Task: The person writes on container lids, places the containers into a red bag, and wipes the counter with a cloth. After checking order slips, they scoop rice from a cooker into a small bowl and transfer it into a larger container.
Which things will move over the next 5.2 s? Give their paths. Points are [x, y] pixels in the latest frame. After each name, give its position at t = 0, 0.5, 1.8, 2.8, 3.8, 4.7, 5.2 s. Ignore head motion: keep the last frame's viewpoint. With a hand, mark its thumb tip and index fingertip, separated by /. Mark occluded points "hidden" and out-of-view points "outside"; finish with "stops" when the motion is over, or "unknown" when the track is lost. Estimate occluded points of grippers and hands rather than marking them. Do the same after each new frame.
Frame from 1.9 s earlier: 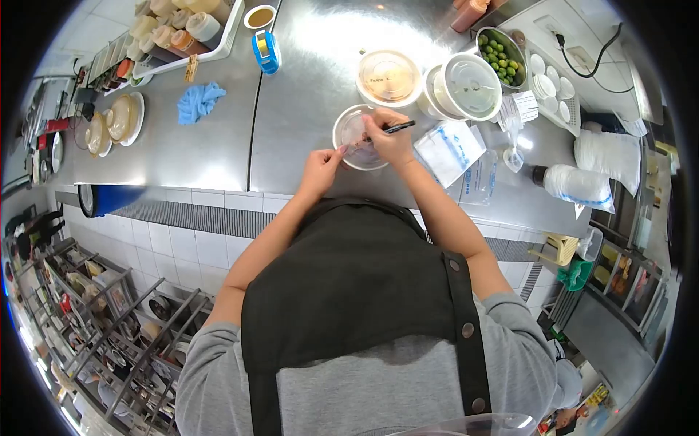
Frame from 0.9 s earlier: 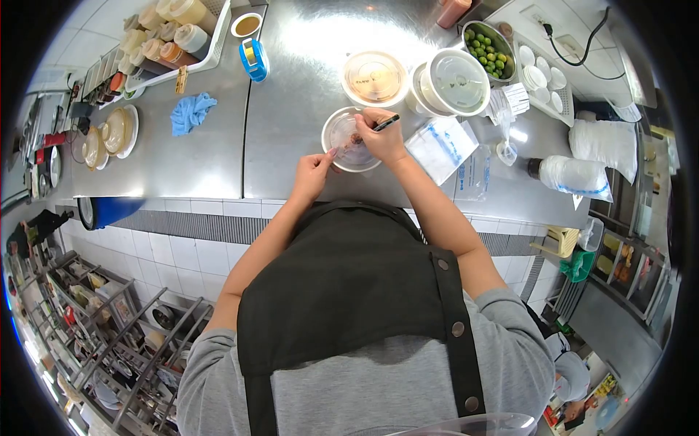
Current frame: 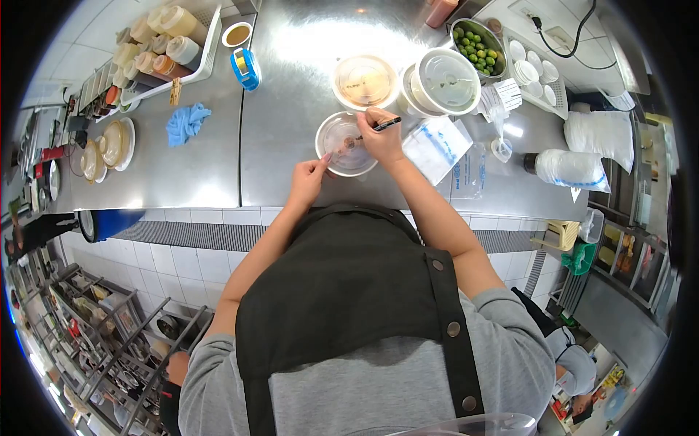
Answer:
black marker: [382, 126] [412, 128] [368, 60] [427, 81] hidden hidden hidden
lidded white tub of orange food: [365, 83] [365, 83] [338, 82] [337, 82] [337, 82] [337, 82] hidden
left hand: [328, 156]/[332, 175] [318, 152]/[319, 164] [319, 91]/[314, 106] [367, 105]/[363, 86] [512, 147]/[518, 116] [496, 230]/[507, 218] [544, 224]/[559, 218]
right hand: [360, 115]/[372, 127] [384, 105]/[393, 124] [350, 54]/[362, 68] [403, 56]/[418, 79] [643, 130]/[646, 135] [635, 197]/[642, 200] [495, 217]/[488, 220]

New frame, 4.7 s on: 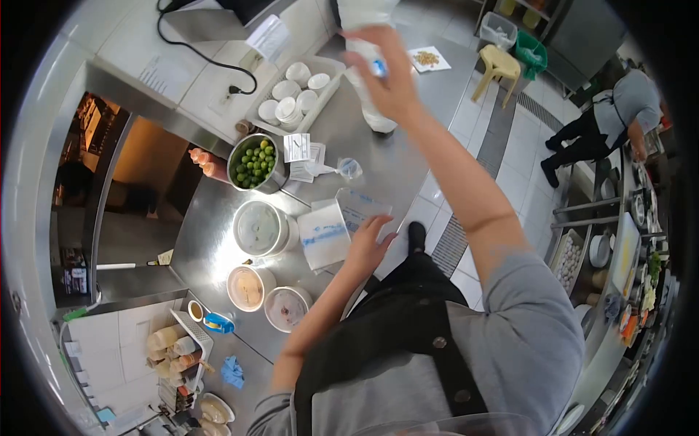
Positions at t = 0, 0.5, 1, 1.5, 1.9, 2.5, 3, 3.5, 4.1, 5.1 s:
red bag: hidden hidden hidden [441, 152] [440, 151] [438, 153] [439, 152] [442, 149] [448, 181] [426, 243]
plastic bin of red bags: hidden hidden hidden [460, 131] [467, 117] [467, 117] [467, 117] [467, 117] [467, 117] [440, 184]
left hand: [393, 236]/[389, 218] [455, 125]/[454, 102] [448, 132]/[440, 111] [449, 130]/[441, 109] [450, 130]/[441, 109] [450, 130]/[442, 109] [450, 132]/[442, 110] [450, 131]/[441, 111] [449, 127]/[444, 110] [418, 238]/[427, 225]
right hand: [351, 53]/[355, 35] [448, 163]/[450, 172] [420, 143]/[411, 148] [462, 166]/[461, 172] [455, 147]/[462, 143] [451, 151]/[459, 145] [451, 149]/[456, 142] [451, 140]/[452, 140] [460, 180]/[457, 182] [424, 212]/[421, 211]

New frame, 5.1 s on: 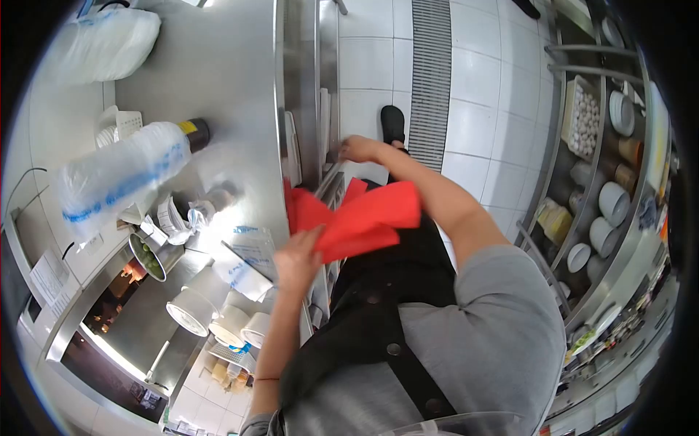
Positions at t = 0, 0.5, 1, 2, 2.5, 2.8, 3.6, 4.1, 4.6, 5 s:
red bag: [352, 218] [324, 232] [337, 228] [338, 229] [338, 231] [329, 236] [288, 355] [279, 379] [283, 367] [274, 385]
clear bin of cutlery packets: [292, 147] [290, 148] [307, 160] [300, 186] [300, 186] [304, 171] hidden hidden hidden hidden
wrapped cutlery packet: hidden hidden hidden [329, 137] [351, 120] [355, 131] [231, 230] [218, 313] [225, 319] [225, 319]
left hand: [317, 254]/[321, 230] [314, 257]/[306, 248] [309, 259]/[302, 247] [306, 258]/[301, 251] [306, 258]/[301, 249] [306, 260]/[298, 254] [293, 413]/[283, 405] [304, 418]/[295, 416] [304, 386]/[305, 380] [277, 392]/[280, 393]
right hand: [340, 161]/[339, 155] [290, 157]/[291, 159] [325, 133]/[330, 123] [338, 136]/[335, 143] [366, 129]/[356, 131] [332, 141]/[327, 137] [193, 282]/[197, 268] [248, 381]/[252, 375] [259, 393]/[259, 388] [266, 401]/[265, 394]

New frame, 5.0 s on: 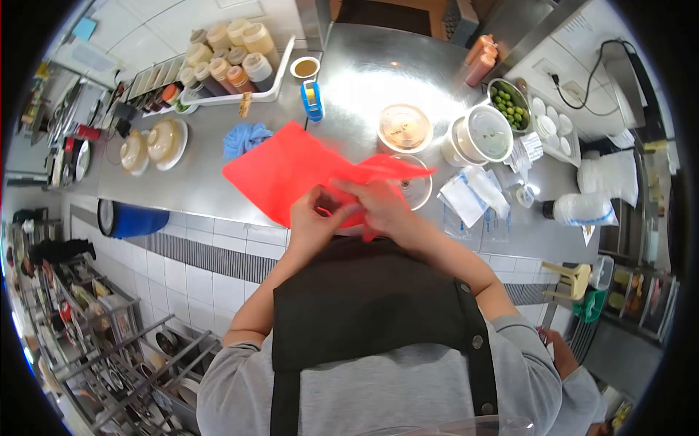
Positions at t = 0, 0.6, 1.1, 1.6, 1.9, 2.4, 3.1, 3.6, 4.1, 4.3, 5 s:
lidded white tub of orange food: [404, 129] [404, 129] [404, 129] [404, 129] [404, 129] [404, 128] [405, 128] [313, 134] [340, 165] [358, 154] [348, 147]
red bag: [306, 174] [337, 175] [320, 174] [312, 174] [316, 162] [329, 158] [313, 180] [328, 212] [306, 174] [310, 170] [336, 165]
left hand: [342, 202]/[328, 202] [335, 184]/[330, 188] [303, 174]/[312, 174] [301, 143]/[297, 145] [293, 139]/[278, 117] [235, 158]/[256, 116] [261, 221]/[248, 180] [290, 199]/[280, 162] [273, 196]/[256, 164] [265, 189]/[256, 171] [302, 204]/[281, 159]
right hand: [337, 179]/[333, 172] [349, 193]/[347, 183] [354, 170]/[353, 165] [346, 185]/[343, 125] [336, 148]/[328, 126] [422, 118]/[412, 92] [423, 139]/[424, 141] [372, 136]/[354, 127] [358, 148]/[364, 148] [372, 130]/[375, 128] [361, 141]/[361, 135]

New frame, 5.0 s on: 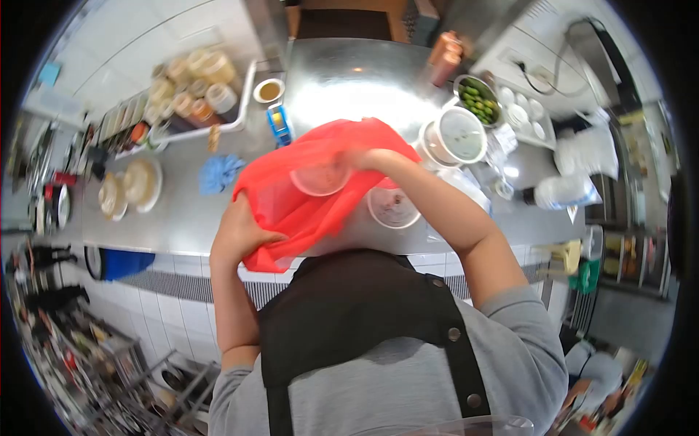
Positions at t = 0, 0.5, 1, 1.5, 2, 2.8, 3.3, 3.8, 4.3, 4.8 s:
lidded white tub of dark food: [393, 204] [393, 204] [393, 204] [393, 204] [393, 204] [393, 204] [393, 204] [393, 204] [396, 204] [504, 134]
lidded white tub of orange food: [321, 171] [274, 206] stops
stacked lidded white tubs with greens: [454, 137] [454, 137] [448, 133] [465, 119] [289, 187] [264, 207] [313, 160] stops
red bag: [311, 194] [316, 181] [313, 193] [305, 201] [278, 249] [294, 212] [307, 201] [318, 195] [313, 209] [312, 204]
left hand: [283, 238]/[257, 196] [278, 222]/[256, 175] [279, 225]/[252, 184] [269, 245]/[245, 191] [256, 252]/[239, 205] [246, 240]/[216, 189] [264, 241]/[230, 183] [267, 241]/[231, 172] [273, 277]/[235, 204] [259, 271]/[228, 204]
right hand: [333, 162]/[333, 156] [471, 164]/[466, 163] [457, 150]/[452, 150] [490, 135]/[481, 127] [321, 183]/[314, 179] [286, 188]/[294, 182] [341, 140]/[341, 142] [406, 183]/[402, 147] [416, 207]/[416, 211] [558, 155]/[552, 157]

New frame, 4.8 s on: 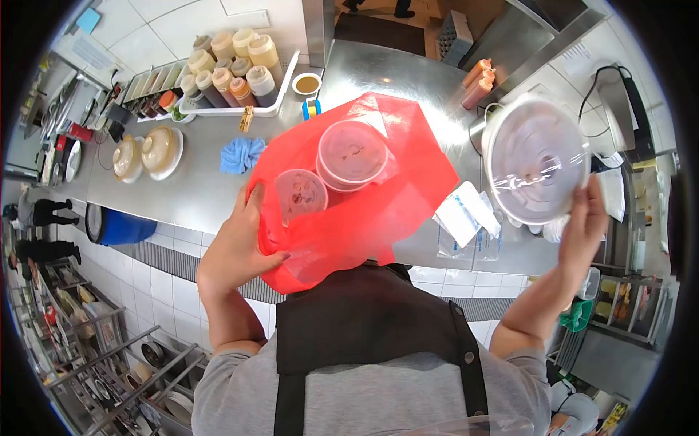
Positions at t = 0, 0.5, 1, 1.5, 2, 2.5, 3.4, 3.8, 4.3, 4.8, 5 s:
lidded white tub of dark food: [535, 160] [291, 199] [306, 198] stops
red bag: [349, 196] [328, 191] [328, 178] [337, 193] [340, 207] [323, 209] [351, 197] [344, 197] [351, 194] [340, 195] [368, 196]
wrapped cutlery packet: [478, 209] [478, 209] [478, 209] [478, 209] [485, 156] [368, 207] hidden hidden hidden hidden hidden
small bagged sauce cup: [516, 215] [516, 215] [516, 215] [509, 203] [525, 214] hidden hidden hidden hidden hidden hidden
printed order slip: [611, 159] [611, 159] [611, 159] [611, 159] [611, 159] [611, 159] [611, 159] [609, 161] [621, 167] [632, 169] [621, 151]
left hand: [284, 253]/[264, 181] [261, 261]/[243, 179] [224, 201]/[192, 159] [261, 219]/[254, 202] [306, 251]/[269, 196] [297, 281]/[268, 208] [272, 248]/[217, 202] [287, 222]/[229, 200] [308, 230]/[238, 237] [286, 227]/[216, 223] [321, 228]/[269, 212]
right hand: [578, 186]/[572, 187] [313, 184]/[316, 180] [547, 157]/[538, 153] [506, 218]/[512, 207] [518, 224]/[506, 193] [390, 233]/[385, 215] [591, 167]/[585, 152] [622, 161]/[611, 159] [631, 164]/[630, 162] [645, 165]/[642, 163] [636, 146]/[633, 141]

